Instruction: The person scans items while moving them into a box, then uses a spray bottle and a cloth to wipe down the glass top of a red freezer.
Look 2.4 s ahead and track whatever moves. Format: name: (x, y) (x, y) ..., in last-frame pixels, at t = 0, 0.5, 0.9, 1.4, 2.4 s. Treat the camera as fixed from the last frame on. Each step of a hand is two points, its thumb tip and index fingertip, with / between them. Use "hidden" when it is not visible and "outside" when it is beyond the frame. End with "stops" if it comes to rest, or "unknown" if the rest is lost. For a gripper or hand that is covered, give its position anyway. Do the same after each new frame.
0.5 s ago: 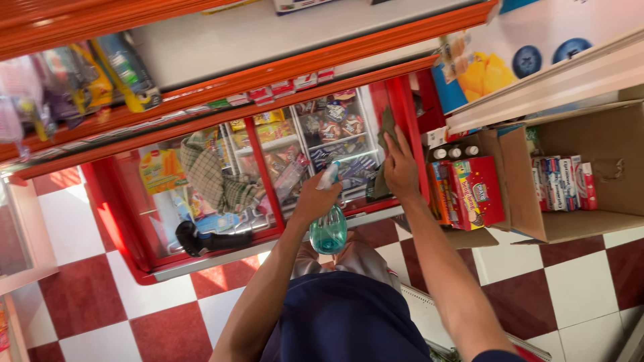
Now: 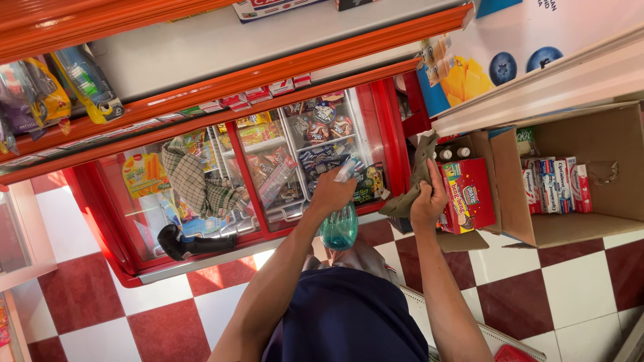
teal spray bottle: (339, 214) (308, 224) (314, 227) (327, 231) (266, 238)
olive green cloth: (415, 179) (363, 141) (345, 158) (365, 179) (307, 155)
left hand: (353, 178)/(353, 179) (306, 185)/(307, 186) (318, 190)/(318, 186) (341, 194)/(343, 190) (255, 206)/(251, 196)
right hand: (425, 183)/(427, 159) (357, 147)/(356, 121) (349, 164)/(335, 143) (368, 169)/(363, 151) (306, 162)/(299, 138)

